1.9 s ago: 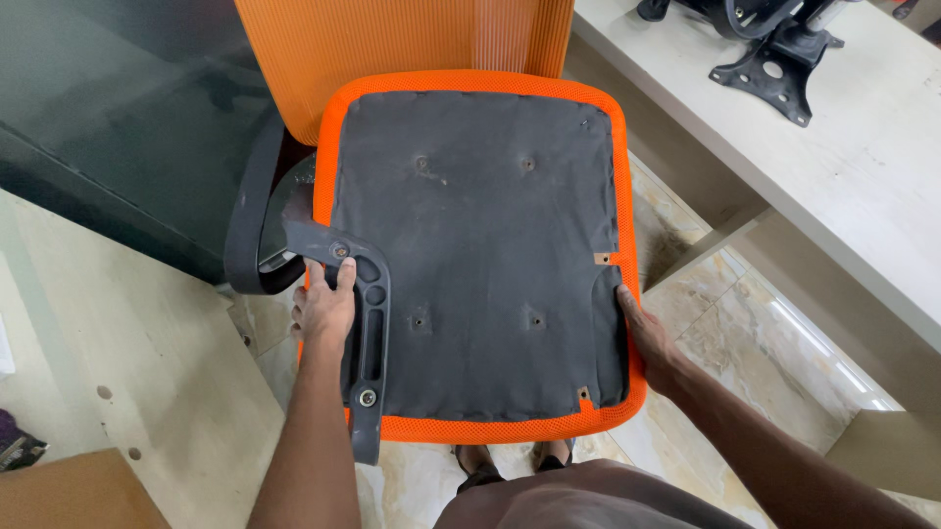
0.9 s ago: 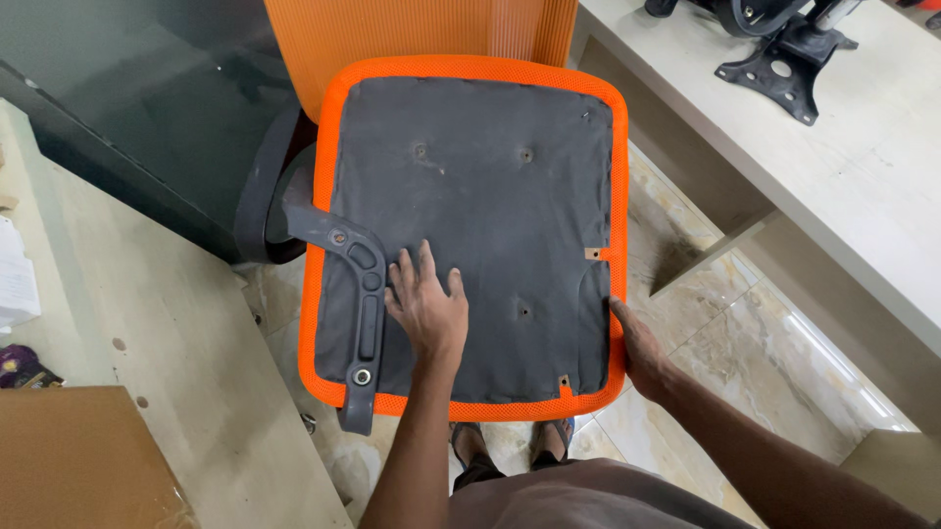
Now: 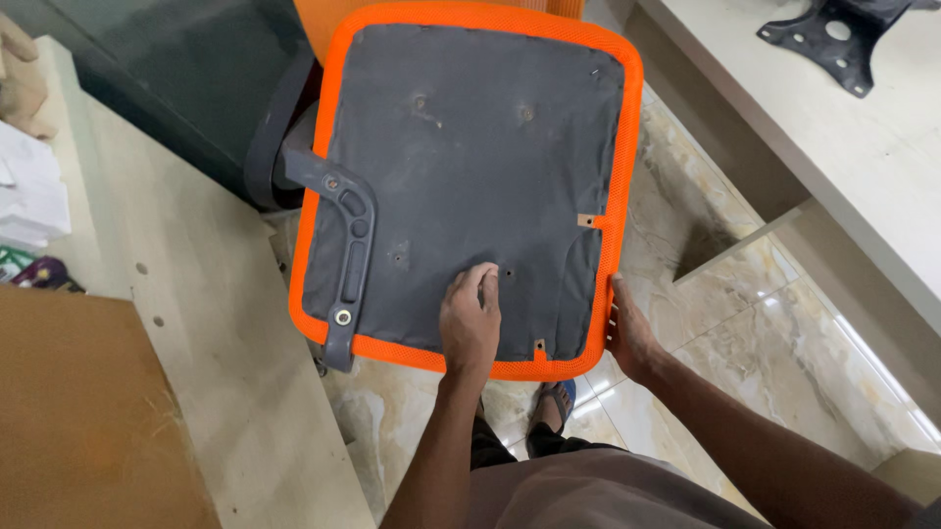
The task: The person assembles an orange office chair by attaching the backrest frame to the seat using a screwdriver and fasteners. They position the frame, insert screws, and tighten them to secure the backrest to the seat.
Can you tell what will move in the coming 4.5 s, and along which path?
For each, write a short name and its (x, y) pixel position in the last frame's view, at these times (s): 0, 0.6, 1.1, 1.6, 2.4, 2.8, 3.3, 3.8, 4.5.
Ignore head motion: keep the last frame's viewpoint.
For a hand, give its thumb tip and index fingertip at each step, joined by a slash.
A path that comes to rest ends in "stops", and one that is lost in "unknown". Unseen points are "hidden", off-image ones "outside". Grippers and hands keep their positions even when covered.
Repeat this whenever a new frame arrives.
left hand: (492, 274)/(492, 267) (556, 285)/(555, 282) (664, 259)/(660, 259) (681, 179)/(684, 174) outside outside outside (679, 18)/(685, 20) (651, 172)/(681, 194)
right hand: (621, 278)/(599, 292) (678, 292)/(654, 300) (755, 323)/(734, 321) (771, 193)/(750, 196) outside outside/(731, 22) (717, 10)/(702, 30) outside (708, 48)/(715, 58)

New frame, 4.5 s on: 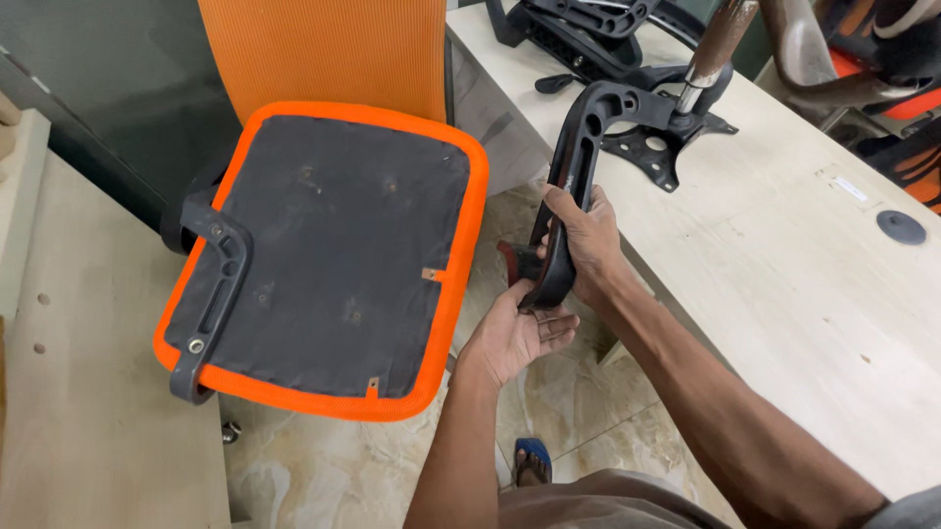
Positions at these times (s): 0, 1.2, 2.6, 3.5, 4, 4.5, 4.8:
orange-edged chair seat with one armrest attached: (332, 250) (332, 250) (332, 250) (363, 250) (366, 259) stops
black plastic loop armrest: (573, 191) (483, 375) (437, 309) (440, 309) (445, 311) (451, 308) (453, 305)
left hand: (530, 277)/(557, 298) (432, 411)/(445, 428) (408, 391)/(378, 397) (387, 389)/(379, 409) (398, 391)/(398, 397) (403, 387)/(400, 394) (405, 387)/(403, 396)
right hand: (548, 188)/(564, 193) (487, 307)/(480, 318) (443, 314)/(441, 306) (465, 367)/(464, 374) (413, 446)/(445, 421) (416, 425)/(444, 415) (419, 424)/(447, 420)

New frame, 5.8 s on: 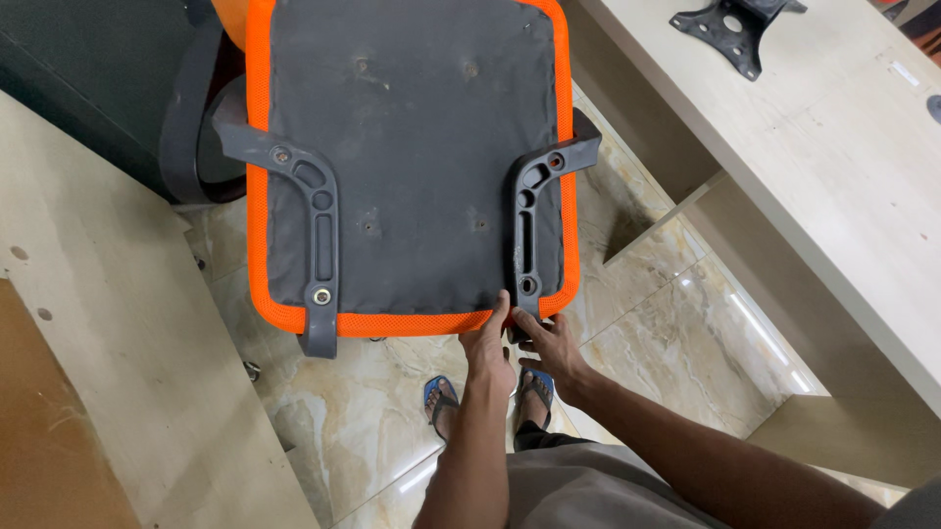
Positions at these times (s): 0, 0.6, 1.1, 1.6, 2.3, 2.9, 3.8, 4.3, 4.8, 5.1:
orange-edged chair seat with one armrest attached: (412, 153) (416, 148) (434, 144) (432, 132) (436, 134) (434, 133) (435, 143) (440, 140) (448, 142) (448, 131)
black plastic loop armrest: (535, 206) (537, 203) (535, 201) (534, 193) (535, 194) (534, 193) (535, 199) (544, 198) (552, 202) (552, 188)
left hand: (503, 296)/(492, 299) (530, 290)/(490, 309) (525, 286)/(498, 296) (523, 284)/(485, 305) (526, 283)/(487, 299) (527, 282)/(487, 302) (506, 282)/(497, 299) (507, 277)/(502, 292) (494, 282)/(485, 303) (473, 268)/(438, 286)
right hand: (518, 312)/(520, 319) (555, 302)/(548, 303) (606, 149)/(584, 159) (617, 128)/(551, 166) (615, 132)/(552, 174) (615, 133)/(556, 172) (612, 162)/(563, 191) (595, 215)/(561, 233) (591, 221)/(568, 240) (590, 209)/(560, 228)

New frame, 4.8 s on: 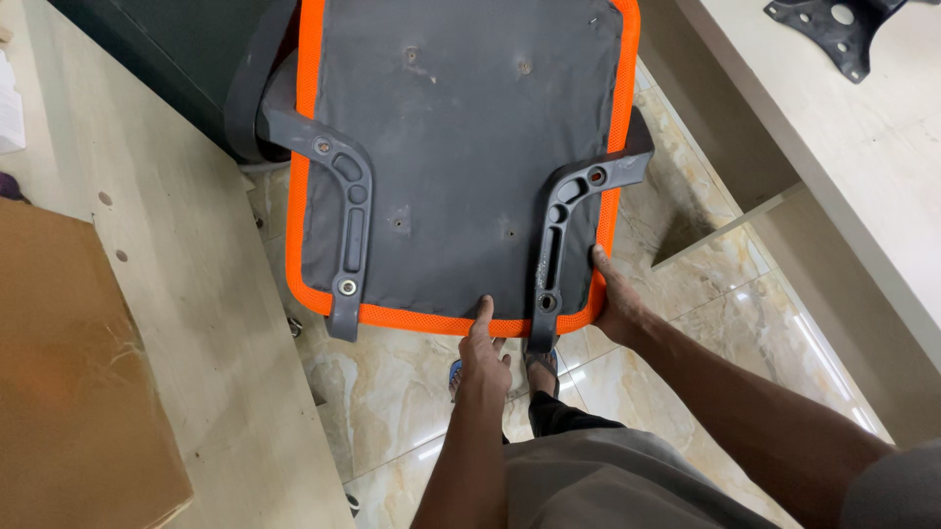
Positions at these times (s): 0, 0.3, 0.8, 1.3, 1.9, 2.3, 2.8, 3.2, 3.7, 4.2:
orange-edged chair seat with one armrest attached: (462, 147) (459, 137) (444, 117) (445, 128) (447, 126) (445, 134) (454, 130) (453, 128) (458, 134) (457, 138)
black plastic loop armrest: (566, 220) (565, 208) (552, 192) (551, 203) (549, 204) (545, 203) (549, 202) (549, 203) (553, 210) (554, 214)
left hand: (489, 297)/(482, 315) (463, 282)/(432, 293) (423, 259)/(392, 262) (426, 275)/(412, 286) (436, 276)/(429, 289) (440, 271)/(435, 283) (444, 267)/(439, 281) (456, 274)/(440, 273) (482, 287)/(456, 289) (478, 287)/(460, 304)
right hand: (602, 247)/(579, 263) (599, 236)/(570, 249) (581, 226)/(555, 235) (597, 239)/(557, 248) (589, 240)/(555, 250) (602, 193)/(575, 207) (594, 174)/(574, 194) (595, 176)/(571, 196) (597, 193)/(566, 205) (586, 242)/(559, 252)

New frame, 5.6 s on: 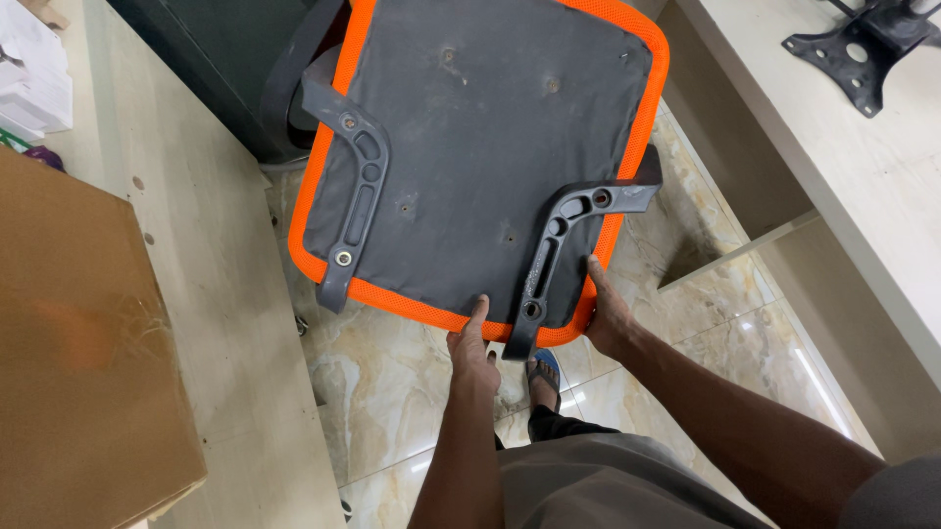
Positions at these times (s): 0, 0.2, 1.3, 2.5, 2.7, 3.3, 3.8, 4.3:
orange-edged chair seat with one armrest attached: (478, 153) (480, 148) (490, 150) (458, 161) (460, 166) (474, 175) (474, 169) (474, 167)
black plastic loop armrest: (565, 235) (570, 227) (579, 220) (577, 226) (568, 235) (571, 249) stops
left hand: (485, 299)/(464, 320) (476, 290)/(460, 303) (430, 276)/(439, 317) (295, 143)/(286, 193) (305, 144)/(286, 187) (317, 149)/(310, 186) (315, 145)/(307, 173) (313, 138)/(298, 156)
right hand: (595, 259)/(577, 275) (595, 255)/(570, 270) (603, 247)/(574, 255) (610, 247)/(592, 257) (597, 252)/(579, 260) (598, 260)/(577, 276) (602, 259)/(577, 276) (608, 255)/(587, 269)

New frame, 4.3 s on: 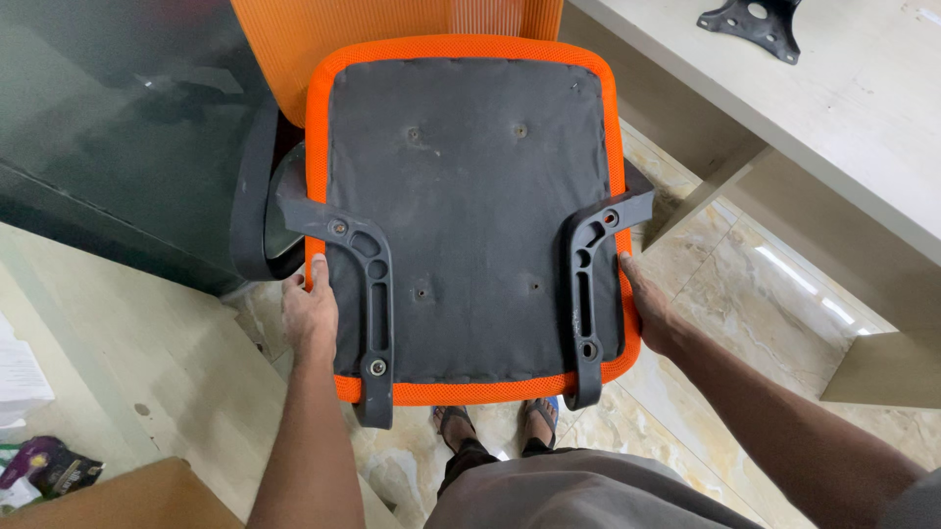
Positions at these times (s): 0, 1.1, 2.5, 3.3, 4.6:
black plastic loop armrest: (591, 266) (571, 281) (861, 359) outside outside
left hand: (318, 256)/(303, 276) (540, 320)/(537, 324) outside/(814, 409) (827, 229)/(846, 250) (894, 150)/(847, 150)
right hand: (629, 256)/(608, 273) (541, 312)/(583, 287) (929, 326)/(906, 321) (904, 394)/(913, 371) outside

